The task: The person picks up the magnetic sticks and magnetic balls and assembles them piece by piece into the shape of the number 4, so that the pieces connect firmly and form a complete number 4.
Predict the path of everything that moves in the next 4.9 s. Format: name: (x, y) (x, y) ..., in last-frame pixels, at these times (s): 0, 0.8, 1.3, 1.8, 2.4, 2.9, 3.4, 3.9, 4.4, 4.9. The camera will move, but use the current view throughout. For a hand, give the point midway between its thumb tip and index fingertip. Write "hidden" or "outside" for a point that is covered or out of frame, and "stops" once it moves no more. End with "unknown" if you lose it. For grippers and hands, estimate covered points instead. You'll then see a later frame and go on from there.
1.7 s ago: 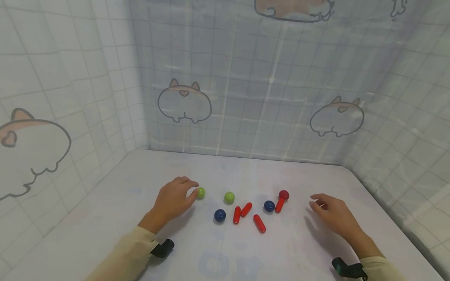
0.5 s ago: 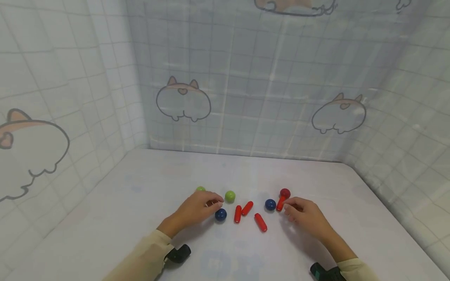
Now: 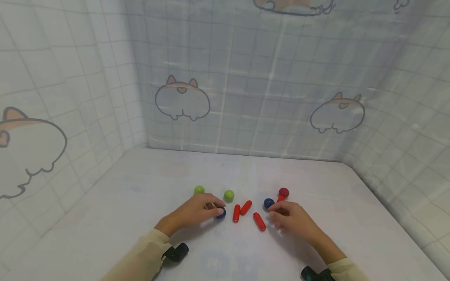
dark blue magnetic ball: (221, 213) (221, 213) (221, 213) (221, 210) (221, 210) (221, 209) (222, 207) (222, 206) (223, 204) (224, 201)
left hand: (217, 211) (217, 215) (216, 215) (217, 214) (217, 214) (217, 212) (218, 208) (217, 207) (218, 205) (219, 200)
right hand: (264, 214) (253, 217) (252, 219) (251, 221) (250, 223) (250, 225) (250, 225) (250, 221) (249, 220) (244, 214)

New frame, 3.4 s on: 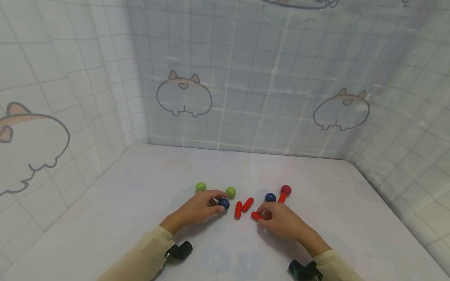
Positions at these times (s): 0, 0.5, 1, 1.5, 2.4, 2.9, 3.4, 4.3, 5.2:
dark blue magnetic ball: (224, 205) (224, 203) (225, 201) (226, 198) (229, 199) (230, 199) (231, 200) (238, 194) (242, 193)
red magnetic stick: (257, 217) (259, 214) (258, 215) (254, 213) (247, 214) (243, 213) (240, 211) (242, 208) (248, 208)
left hand: (219, 205) (219, 204) (220, 202) (221, 198) (225, 199) (224, 199) (226, 199) (232, 193) (237, 193)
right hand: (251, 222) (252, 219) (250, 217) (246, 211) (239, 212) (234, 211) (233, 212) (237, 206) (242, 204)

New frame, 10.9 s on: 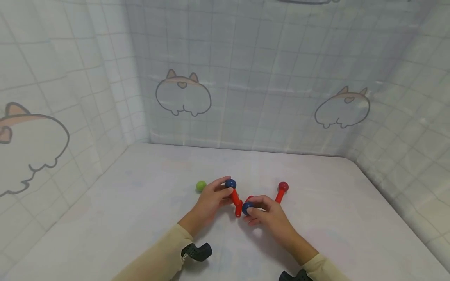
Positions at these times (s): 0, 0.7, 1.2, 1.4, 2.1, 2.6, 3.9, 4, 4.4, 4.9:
dark blue magnetic ball: (231, 184) (229, 184) (231, 186) (232, 186) (228, 192) (231, 196) stops
dark blue magnetic ball: (247, 208) (243, 210) (241, 211) (241, 212) (233, 223) stops
red magnetic stick: (236, 197) (235, 197) (237, 198) (236, 198) (230, 207) (230, 212) stops
left hand: (225, 184) (224, 183) (225, 185) (226, 184) (224, 191) (227, 196) (225, 199) (224, 200) (224, 206) (229, 220)
right hand: (241, 207) (237, 209) (236, 210) (235, 211) (229, 221) (230, 223) (274, 195) stops

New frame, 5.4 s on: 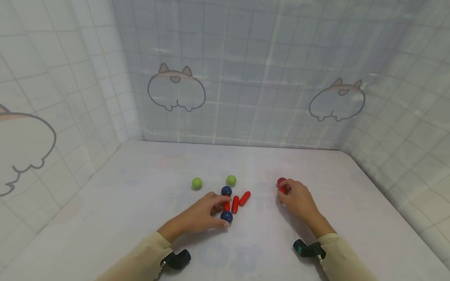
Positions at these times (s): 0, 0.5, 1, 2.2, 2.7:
dark red magnetic ball: (281, 182) (281, 183) (288, 168) stops

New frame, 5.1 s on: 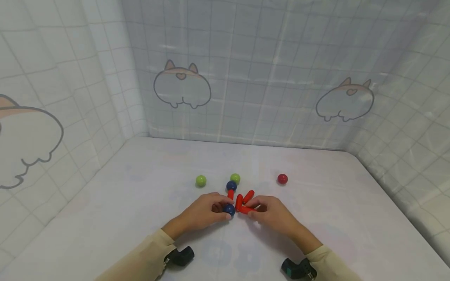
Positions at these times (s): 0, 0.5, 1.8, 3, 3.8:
right hand: (240, 212) (236, 212) (243, 212) (268, 193) (277, 182)

